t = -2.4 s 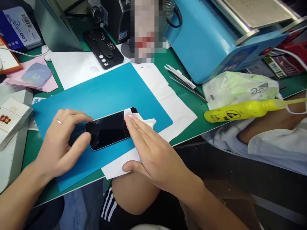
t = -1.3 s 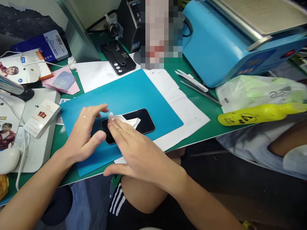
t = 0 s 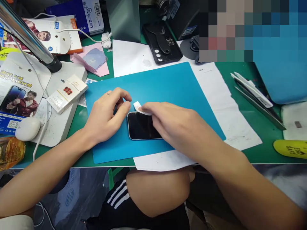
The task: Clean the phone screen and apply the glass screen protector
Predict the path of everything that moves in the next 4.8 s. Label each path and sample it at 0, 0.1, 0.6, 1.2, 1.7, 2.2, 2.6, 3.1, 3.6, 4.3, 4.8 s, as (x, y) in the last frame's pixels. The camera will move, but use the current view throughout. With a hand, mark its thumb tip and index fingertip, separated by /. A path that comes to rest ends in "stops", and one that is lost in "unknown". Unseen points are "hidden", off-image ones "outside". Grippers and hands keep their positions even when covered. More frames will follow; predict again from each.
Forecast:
white cleaning cloth: (141, 109) (147, 111) (139, 117) (147, 116) (148, 119) (144, 129) (145, 124) (147, 122) (154, 125) (147, 118) (148, 121)
left hand: (128, 104)/(131, 105) (128, 103)/(130, 105) (128, 105)/(132, 106) (142, 118)/(145, 101) (139, 121)/(149, 110) (131, 120)/(149, 116) (122, 107)/(135, 100) (125, 106)/(134, 102) (127, 105)/(136, 102) (121, 109)/(134, 105) (121, 106)/(133, 101)
right hand: (153, 117)/(141, 111) (159, 115)/(149, 112) (151, 120)/(139, 120) (164, 114)/(155, 110) (173, 125)/(160, 125) (166, 138)/(156, 134) (127, 153)/(136, 123) (120, 159)/(136, 122) (122, 162)/(138, 122) (124, 151)/(136, 121) (123, 156)/(134, 123)

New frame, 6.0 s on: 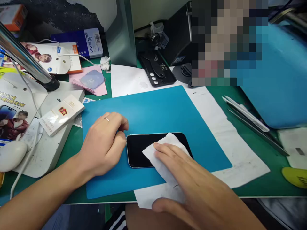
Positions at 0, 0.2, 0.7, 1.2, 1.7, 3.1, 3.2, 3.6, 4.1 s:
white cleaning cloth: (167, 153) (172, 155) (174, 150) (173, 145) (176, 146) (155, 141) (156, 138) (181, 141) (190, 150)
left hand: (119, 132)/(125, 136) (126, 132)/(131, 137) (129, 130)/(132, 135) (131, 133)/(135, 133) (136, 140)/(139, 135) (162, 190)/(158, 177) (168, 195)/(167, 174) (149, 177)/(157, 163) (151, 162)/(160, 152)
right hand: (150, 199)/(153, 152) (160, 205)/(158, 158) (167, 186)/(158, 156) (164, 179)/(151, 153) (169, 169)/(153, 153) (137, 216)/(138, 148) (135, 214)/(136, 146) (137, 204)/(160, 139) (143, 193)/(173, 141)

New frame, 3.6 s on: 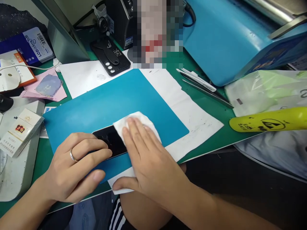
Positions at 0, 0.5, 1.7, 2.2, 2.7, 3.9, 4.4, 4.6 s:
white cleaning cloth: (137, 128) (144, 134) (131, 140) (152, 141) (117, 151) (177, 83) (147, 110) (147, 110)
left hand: (100, 173)/(111, 157) (105, 158)/(111, 147) (107, 174)/(117, 148) (106, 162)/(112, 135) (104, 198)/(109, 125) (105, 167)/(101, 131) (101, 167)/(96, 119) (101, 165)/(93, 114)
right hand: (105, 197)/(120, 132) (111, 185)/(132, 129) (107, 195)/(120, 143) (138, 180)/(139, 144) (119, 179)/(102, 164) (186, 106)/(172, 90) (103, 141)/(98, 145) (99, 137)/(96, 140)

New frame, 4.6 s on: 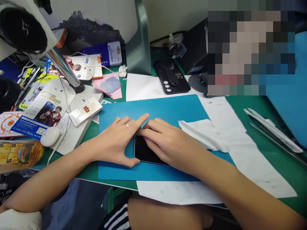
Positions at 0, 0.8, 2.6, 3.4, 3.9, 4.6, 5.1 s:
black-edged glass screen protector: (148, 149) (146, 152) (177, 149) (172, 142) (172, 147) (170, 146) (153, 118)
left hand: (138, 159)/(150, 115) (143, 161)/(151, 113) (146, 161)/(160, 116) (146, 139)/(145, 116) (145, 148)/(155, 120) (145, 149)/(157, 116) (131, 122)/(137, 98)
right hand: (146, 136)/(139, 137) (141, 135)/(135, 132) (284, 185)/(212, 135) (217, 141)/(208, 133) (209, 143)/(203, 139) (205, 141)/(196, 143) (185, 107)/(180, 111)

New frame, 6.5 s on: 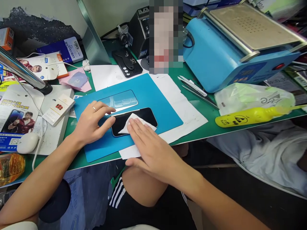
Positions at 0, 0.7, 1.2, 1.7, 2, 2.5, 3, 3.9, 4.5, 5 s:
white cleaning cloth: (136, 125) (123, 123) (124, 128) (120, 116) (130, 124) (146, 111) (120, 121) (122, 119) (146, 116) (133, 111)
left hand: (115, 118)/(116, 113) (105, 122)/(105, 122) (104, 123)/(105, 125) (108, 130)/(105, 138) (111, 126)/(107, 133) (123, 131)/(113, 121) (102, 119)/(101, 121) (100, 112)/(100, 115) (100, 113)/(98, 118) (102, 112)/(105, 118)
right hand: (125, 159)/(128, 123) (113, 153)/(111, 126) (112, 163)/(113, 129) (101, 148)/(108, 118) (120, 162)/(121, 127) (134, 147)/(140, 114) (101, 161)/(108, 123) (112, 158)/(113, 123) (140, 148)/(139, 119) (123, 146)/(126, 116)

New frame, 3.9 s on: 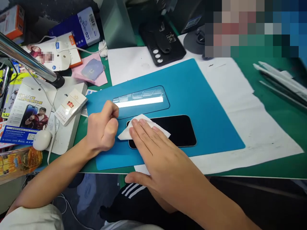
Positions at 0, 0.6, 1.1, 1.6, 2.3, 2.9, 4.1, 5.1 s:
white cleaning cloth: (141, 128) (181, 133) (160, 122) (139, 139) (177, 127) (192, 75) hidden hidden
black-edged glass screen protector: (141, 102) (141, 102) (141, 102) (141, 102) (141, 102) (141, 102) (150, 100) (146, 102)
left hand: (113, 118)/(112, 121) (112, 121)/(110, 127) (116, 120)/(119, 127) (125, 131)/(127, 136) (130, 116)/(131, 99) (127, 118)/(125, 90) (136, 124)/(122, 82) (113, 99)/(120, 91)
right hand: (123, 174)/(129, 130) (162, 170)/(166, 131) (138, 163)/(147, 122) (128, 168)/(129, 137) (183, 142)/(175, 122) (182, 67)/(173, 60) (172, 108)/(161, 76) (162, 116)/(177, 80)

